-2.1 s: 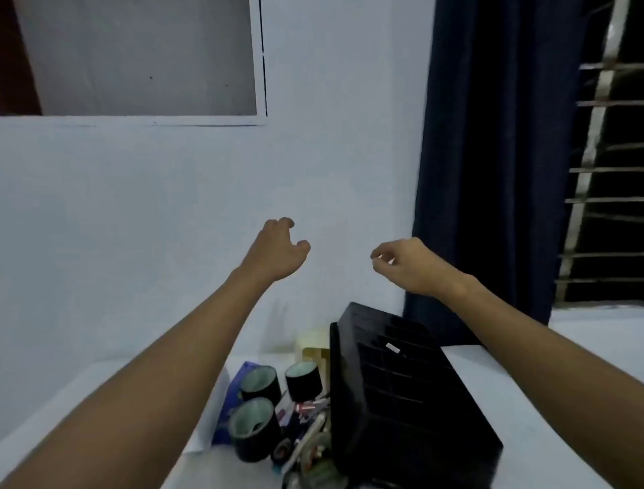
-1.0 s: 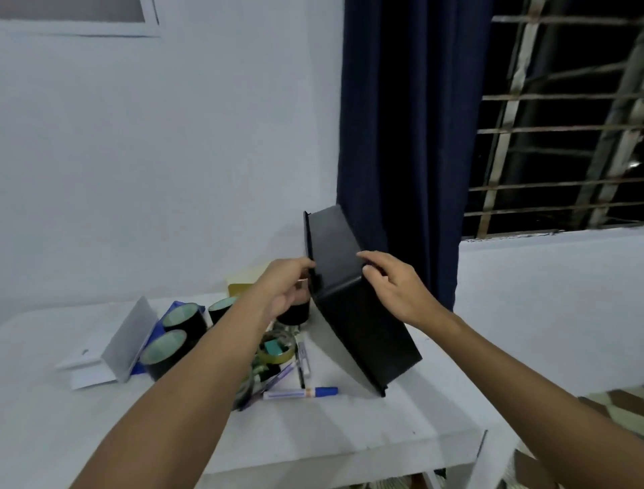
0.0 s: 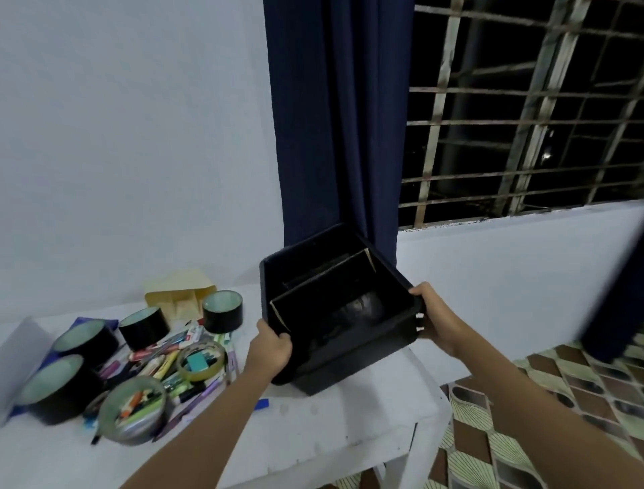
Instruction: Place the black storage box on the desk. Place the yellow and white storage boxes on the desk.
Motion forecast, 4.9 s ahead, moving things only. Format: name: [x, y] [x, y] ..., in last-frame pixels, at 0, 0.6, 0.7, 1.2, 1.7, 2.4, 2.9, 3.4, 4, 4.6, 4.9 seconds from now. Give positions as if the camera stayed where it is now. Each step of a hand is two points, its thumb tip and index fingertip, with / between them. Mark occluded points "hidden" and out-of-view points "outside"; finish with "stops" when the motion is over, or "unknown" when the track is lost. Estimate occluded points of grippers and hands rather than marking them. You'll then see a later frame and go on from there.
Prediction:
black storage box: [340, 308] [331, 314] [329, 311] [326, 309] [337, 304] stops
yellow storage box: [181, 296] [181, 296] [181, 296] [181, 296] [181, 296] [196, 295] [202, 289] [215, 267] [218, 273] [216, 274] [214, 269]
white storage box: [20, 363] [20, 363] [20, 363] [20, 363] [20, 363] [20, 363] [20, 363] [20, 363] [20, 363] [20, 363] [6, 368]
left hand: [282, 335]/[270, 329] [273, 324]/[271, 315] [273, 322]/[270, 311] [277, 316]/[269, 308] [189, 275]/[183, 262] [162, 295]/[167, 275] [157, 282]/[166, 280] [191, 275]/[198, 276] [199, 283]/[205, 285] [186, 270]/[187, 277] [79, 274]/[76, 276]
right hand: [411, 292]/[408, 307] [401, 317]/[401, 331] [398, 313]/[392, 324] [393, 304]/[392, 298] [268, 269]/[263, 260] [206, 290]/[212, 285] [214, 267]/[214, 269] [220, 260]/[230, 254] [231, 265]/[230, 262] [208, 255]/[211, 245] [113, 277]/[113, 274]

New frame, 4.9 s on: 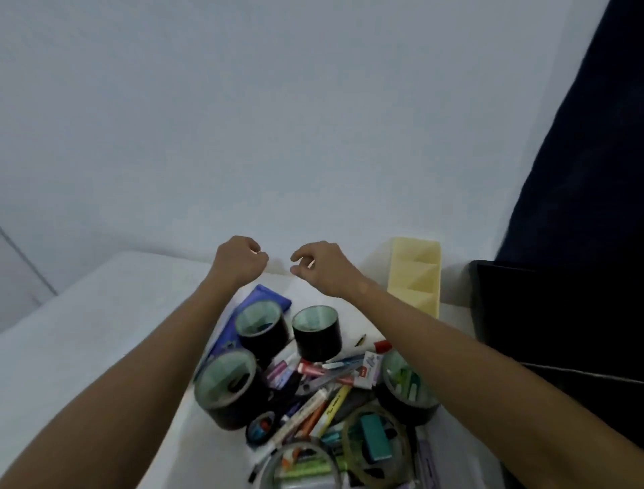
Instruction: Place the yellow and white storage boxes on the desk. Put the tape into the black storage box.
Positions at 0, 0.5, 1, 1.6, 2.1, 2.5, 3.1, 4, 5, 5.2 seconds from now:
white storage box: [177, 338] [173, 337] [208, 263] [311, 238] [316, 247] stops
black tape roll: [262, 328] [262, 328] [262, 328] [262, 328] [262, 328] [262, 328] [262, 328] [311, 287] [561, 306] [559, 306]
black tape roll: [317, 333] [317, 333] [317, 333] [317, 333] [317, 333] [317, 333] [317, 333] [359, 285] [604, 323] [603, 322]
left hand: [263, 252]/[259, 250] [131, 323]/[141, 347] [196, 239]/[202, 259] [304, 212]/[301, 223] [303, 212]/[304, 224] [308, 201]/[311, 216] [287, 243]/[284, 243] [306, 284]/[298, 287] [540, 316]/[542, 317] [536, 315]/[539, 321]
right hand: [294, 267]/[294, 261] [174, 349]/[188, 340] [219, 246]/[223, 241] [326, 216]/[325, 229] [321, 214]/[331, 223] [324, 224]/[329, 224] [324, 249]/[334, 234] [367, 287]/[366, 287] [627, 347]/[627, 333] [626, 350]/[626, 334]

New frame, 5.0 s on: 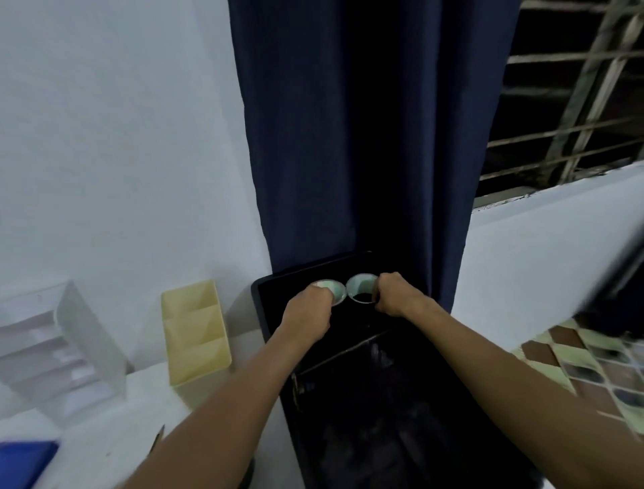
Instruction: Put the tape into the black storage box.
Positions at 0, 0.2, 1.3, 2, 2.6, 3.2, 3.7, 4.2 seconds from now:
black tape roll: outside outside outside outside outside [218, 302] [311, 305] [315, 333]
black tape roll: [225, 462] [225, 462] [225, 462] [225, 462] [209, 469] [294, 291] [346, 306] [352, 320]
left hand: [320, 310]/[324, 309] [318, 310]/[324, 313] [308, 308]/[309, 305] outside outside [213, 324]/[214, 322] [301, 321]/[299, 329] [297, 343]/[301, 348]
right hand: [380, 304]/[378, 292] [381, 305]/[379, 292] [364, 299]/[357, 292] outside outside [308, 316]/[302, 304] [370, 328]/[357, 317] [379, 329]/[361, 338]

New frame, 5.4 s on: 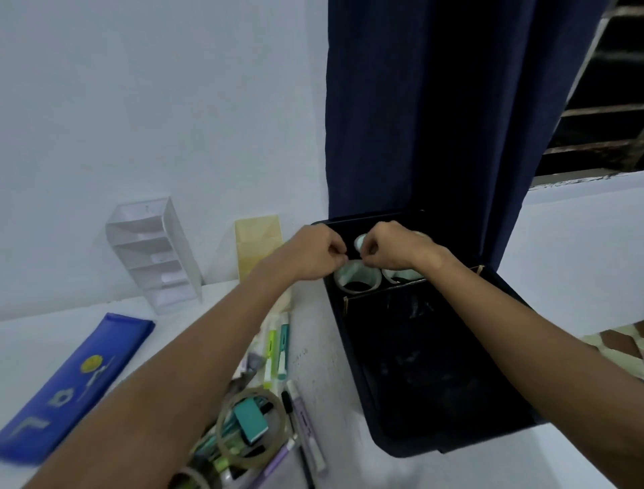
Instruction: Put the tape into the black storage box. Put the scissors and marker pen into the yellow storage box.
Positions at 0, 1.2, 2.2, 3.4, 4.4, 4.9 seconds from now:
wide dark tape roll: [189, 480] [166, 437] [387, 241] [386, 247] stops
thin yellowish tape roll: [252, 427] [249, 385] [395, 344] [382, 354] stops
left hand: [345, 255]/[346, 250] [138, 424]/[157, 421] [367, 238]/[369, 246] [363, 263]/[355, 274] outside outside
right hand: [366, 258]/[363, 261] [251, 357]/[246, 352] [418, 329]/[420, 339] [392, 328]/[401, 333] [298, 446]/[289, 429] [299, 444]/[294, 428]

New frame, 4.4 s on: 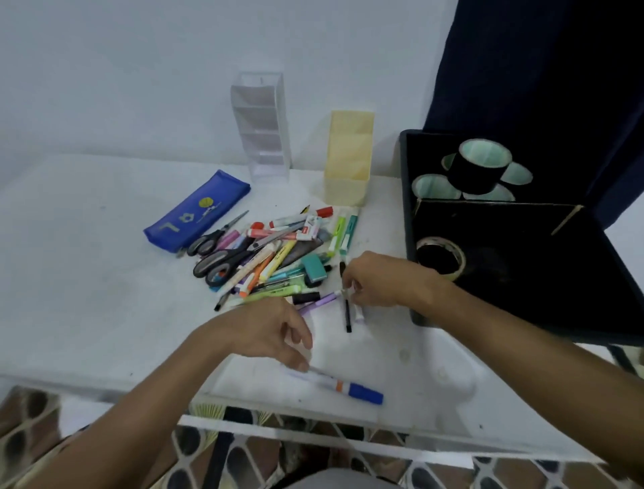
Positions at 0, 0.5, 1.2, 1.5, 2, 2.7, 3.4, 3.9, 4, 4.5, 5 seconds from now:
blue-capped white marker: [337, 385] [327, 333] [273, 248] [278, 236] [306, 261] stops
small black scissors: [213, 237] [213, 237] [213, 237] [213, 237] [211, 237] [207, 236] [193, 192] [256, 90] [280, 79] [333, 94] [333, 114]
large black scissors: [233, 257] [233, 257] [233, 257] [233, 257] [233, 257] [199, 263] [208, 237] [303, 94] [338, 67] [359, 84] [342, 103]
left hand: [311, 370]/[314, 350] [294, 322]/[295, 319] [242, 241]/[243, 238] [249, 242]/[247, 238] [256, 215]/[258, 212] [207, 249]/[178, 262] [185, 192]/[185, 188] [248, 67]/[244, 82] [274, 57]/[267, 71] [332, 83]/[324, 93] [331, 107]/[335, 113]
right hand: [348, 294]/[343, 284] [348, 295]/[346, 286] [268, 313]/[272, 305] [273, 294]/[276, 295] [277, 238]/[280, 240] [224, 282]/[211, 257] [230, 247]/[221, 240] [306, 116]/[314, 111] [336, 89]/[348, 80] [358, 97]/[363, 100] [341, 119]/[342, 119]

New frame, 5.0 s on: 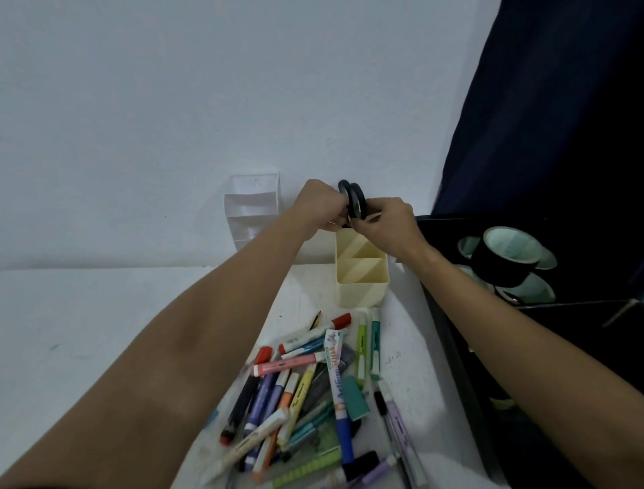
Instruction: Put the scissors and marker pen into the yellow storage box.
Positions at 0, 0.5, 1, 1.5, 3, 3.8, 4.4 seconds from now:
blue-capped white marker: [338, 395] [338, 395] [340, 401] [374, 223] [353, 255] stops
red-capped white marker: [315, 334] [315, 334] [306, 341] [330, 231] [343, 253] stops
cream highlighter: [249, 445] [249, 445] [249, 445] [249, 445] [249, 445] [261, 438] [238, 415]
left hand: [341, 208]/[345, 211] [302, 316]/[304, 309] [281, 351]/[275, 362] [316, 197]/[314, 196] [236, 325]/[238, 310] [267, 451]/[259, 441] [244, 416]/[226, 403]
right hand: [354, 220]/[354, 218] [322, 322]/[333, 310] [325, 353]/[334, 343] [386, 200]/[383, 196] [287, 308]/[278, 296] [328, 348]/[316, 337] [330, 341]/[321, 331]

